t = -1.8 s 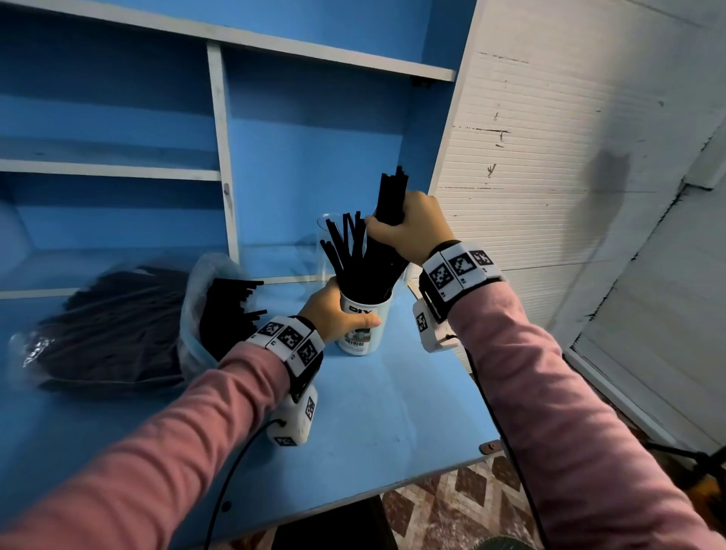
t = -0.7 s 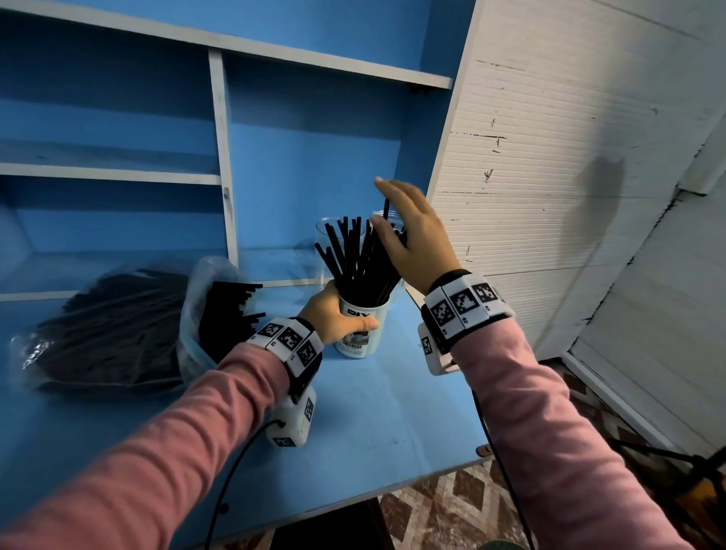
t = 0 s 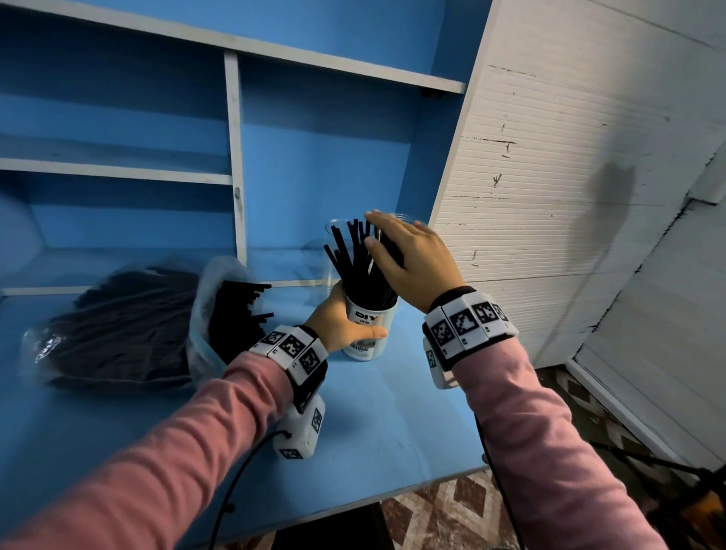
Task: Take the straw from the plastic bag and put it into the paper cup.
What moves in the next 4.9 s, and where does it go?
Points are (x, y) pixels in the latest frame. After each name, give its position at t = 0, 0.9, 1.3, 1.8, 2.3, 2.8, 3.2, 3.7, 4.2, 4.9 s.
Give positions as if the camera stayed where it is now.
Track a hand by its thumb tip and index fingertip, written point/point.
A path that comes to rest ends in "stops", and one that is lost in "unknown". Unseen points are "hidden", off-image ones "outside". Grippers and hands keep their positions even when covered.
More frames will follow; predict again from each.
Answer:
bunch of black straws: hidden hidden hidden hidden (216, 280) (217, 278) (239, 275) (245, 294) (239, 288) (265, 283)
clear plastic bag of black straws: (147, 327) (128, 323) (126, 332) (118, 330) (118, 328) (114, 331) (118, 332) (127, 332) (122, 335) (115, 323)
left hand: (382, 330)/(360, 287) (225, 313)/(230, 286) (203, 313)/(212, 276) (189, 303)/(196, 260) (185, 297)/(190, 255) (186, 298)/(188, 256) (191, 298)/(193, 259) (198, 301)/(202, 262) (197, 300)/(202, 263) (274, 302)/(272, 281)
right hand: (370, 239)/(366, 216) (247, 316)/(249, 295) (228, 300)/(236, 278) (229, 294)/(217, 278) (236, 283)/(229, 274) (244, 277)/(235, 270) (282, 264)/(273, 258) (282, 312)/(280, 278) (264, 292)/(258, 276) (282, 283)/(271, 268)

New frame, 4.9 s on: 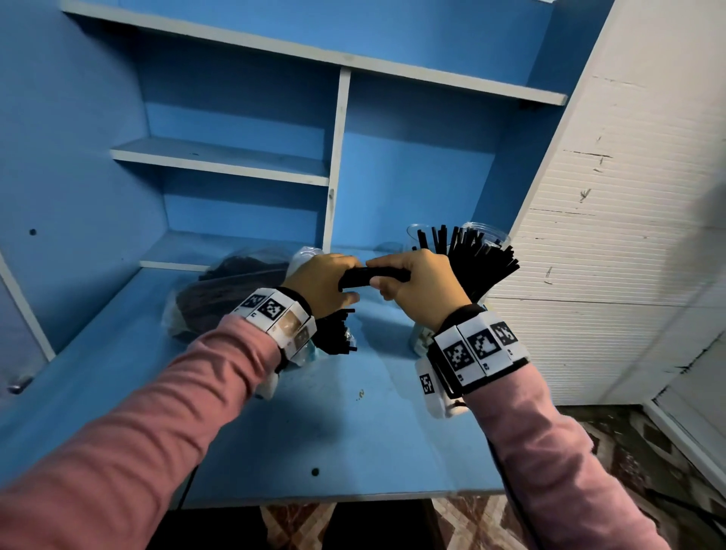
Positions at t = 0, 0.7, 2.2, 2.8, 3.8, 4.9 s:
bunch of black straws: (356, 277) (371, 241) (405, 307) (404, 285) (390, 319) (386, 327)
clear plastic bag of black straws: (244, 296) (259, 302) stops
left hand: (359, 295)/(359, 276) (383, 248)/(368, 265) (439, 321)/(426, 330) (435, 297)/(427, 302) (434, 323)/(420, 332) (416, 341)/(417, 347)
right hand: (375, 278)/(366, 263) (389, 202)/(404, 167) (395, 247)/(394, 207) (407, 226)/(414, 186) (388, 249)/(388, 228) (377, 278)/(375, 255)

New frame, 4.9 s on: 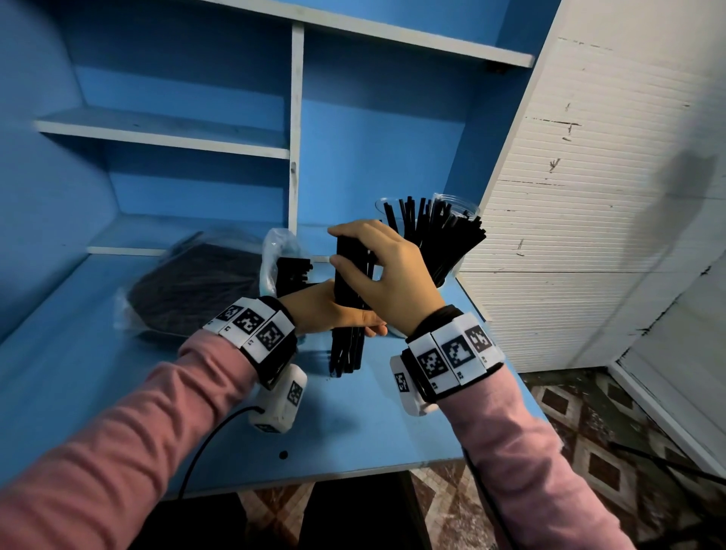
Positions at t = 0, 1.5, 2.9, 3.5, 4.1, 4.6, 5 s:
bunch of black straws: (351, 304) (303, 236) (285, 210) (347, 243) (372, 302) (383, 301) (389, 280)
left hand: (383, 317)/(385, 323) (333, 225)/(344, 247) (308, 189)/(325, 203) (382, 238)/(378, 253) (400, 314)/(404, 308) (411, 325)/(405, 336) (418, 302)/(425, 285)
right hand: (337, 253)/(335, 230) (344, 298)/(348, 289) (361, 263)/(352, 256) (379, 159)/(359, 172) (359, 246)/(349, 238) (373, 254)/(372, 244) (361, 269)/(395, 249)

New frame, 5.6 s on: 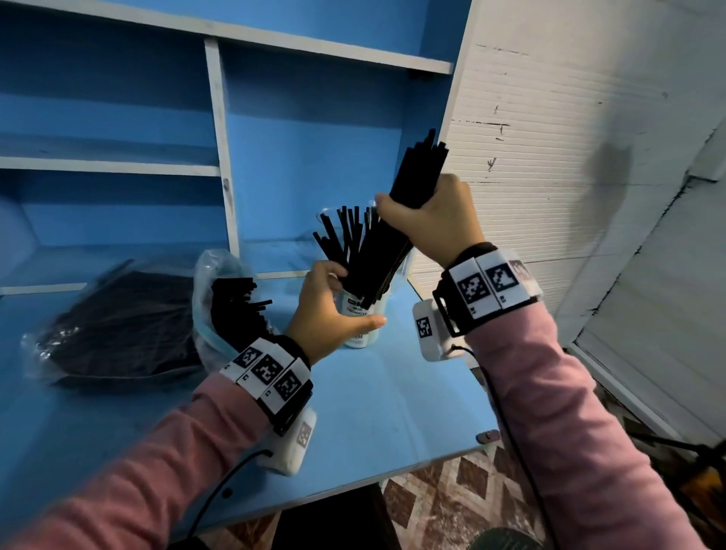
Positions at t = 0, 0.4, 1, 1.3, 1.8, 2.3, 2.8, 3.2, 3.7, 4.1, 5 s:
bunch of black straws: (396, 221) (411, 212) (388, 234) (379, 242) (373, 248) (366, 256) (365, 263) (364, 261) (363, 263) (364, 267) hidden
left hand: (383, 320)/(346, 276) (388, 309)/(358, 274) (378, 311)/(361, 279) (379, 311)/(360, 278) (379, 310)/(359, 279) (380, 310)/(360, 278) (378, 309)/(359, 277) (379, 310)/(360, 277) (377, 310)/(359, 277) (379, 310)/(359, 278) (372, 312)/(338, 266)
right hand: (381, 196)/(412, 214) (397, 182)/(425, 201) (373, 215)/(397, 234) (358, 218)/(383, 213) (375, 199)/(396, 163) (363, 213)/(359, 199) (343, 212)/(345, 176) (344, 203)/(341, 174) (339, 194)/(348, 161) (354, 205)/(344, 192) (360, 209)/(352, 203)

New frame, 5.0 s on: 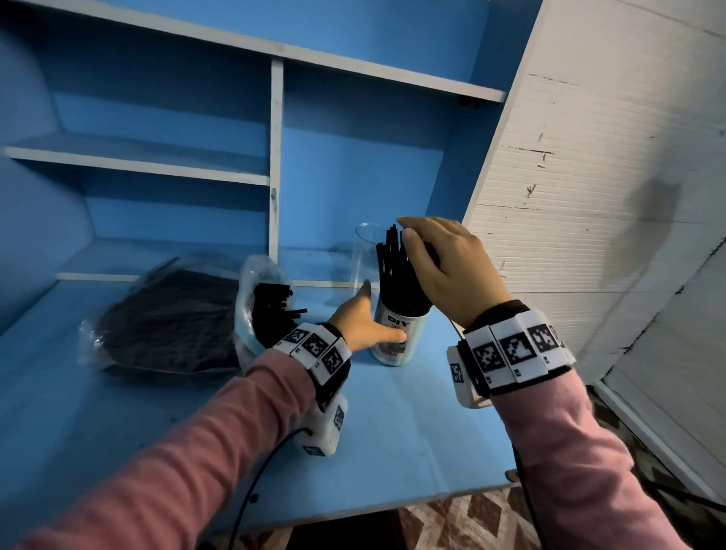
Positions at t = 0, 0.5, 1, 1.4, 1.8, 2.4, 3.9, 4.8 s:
bunch of black straws: hidden hidden hidden hidden (259, 282) (258, 283) (290, 283) (356, 265)
clear plastic bag of black straws: (189, 319) (189, 319) (178, 316) (179, 318) (176, 312) (173, 314) (178, 321) (187, 320)
left hand: (404, 331)/(372, 281) (274, 261)/(274, 239) (252, 296)/(256, 267) (232, 292)/(247, 255) (225, 281)/(237, 243) (224, 283)/(234, 244) (255, 281)/(253, 238) (376, 272)/(371, 289)
right hand: (409, 231)/(399, 223) (300, 295)/(300, 283) (270, 321)/(267, 293) (273, 304)/(261, 290) (275, 289)/(266, 279) (278, 283)/(268, 272) (321, 273)/(318, 261) (355, 208)/(358, 155)

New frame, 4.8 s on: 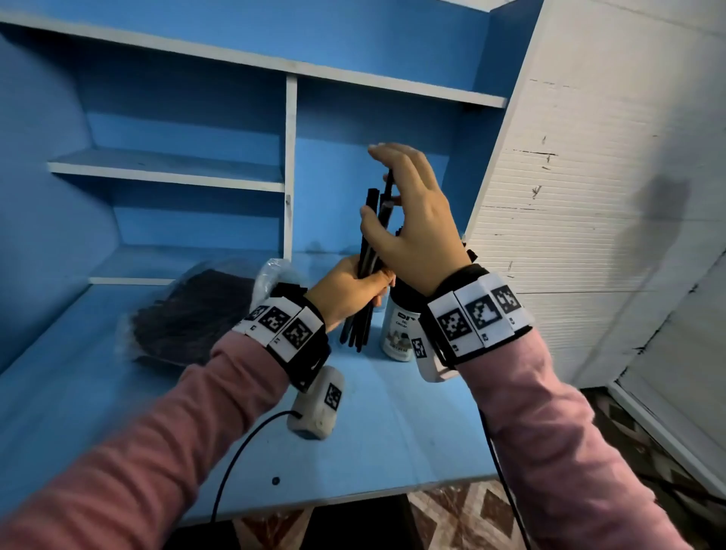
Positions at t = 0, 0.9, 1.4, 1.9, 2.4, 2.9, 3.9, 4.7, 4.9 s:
bunch of black straws: (369, 263) (362, 319) (358, 325) (359, 327) (363, 327) (369, 312) (452, 238) (428, 247) (425, 245)
left hand: (387, 271)/(382, 286) (392, 327)/(392, 335) (386, 337)/(384, 336) (388, 343)/(388, 340) (389, 344)/(388, 352) (395, 328)/(393, 343) (434, 325)/(410, 293) (427, 325)/(408, 292) (428, 324)/(408, 292)
right hand: (368, 210)/(370, 161) (355, 269)/(354, 247) (354, 277)/(351, 257) (351, 283)/(350, 261) (356, 288)/(355, 266) (355, 285)/(396, 246) (437, 217)/(461, 231) (413, 229)/(437, 240) (407, 229)/(429, 232)

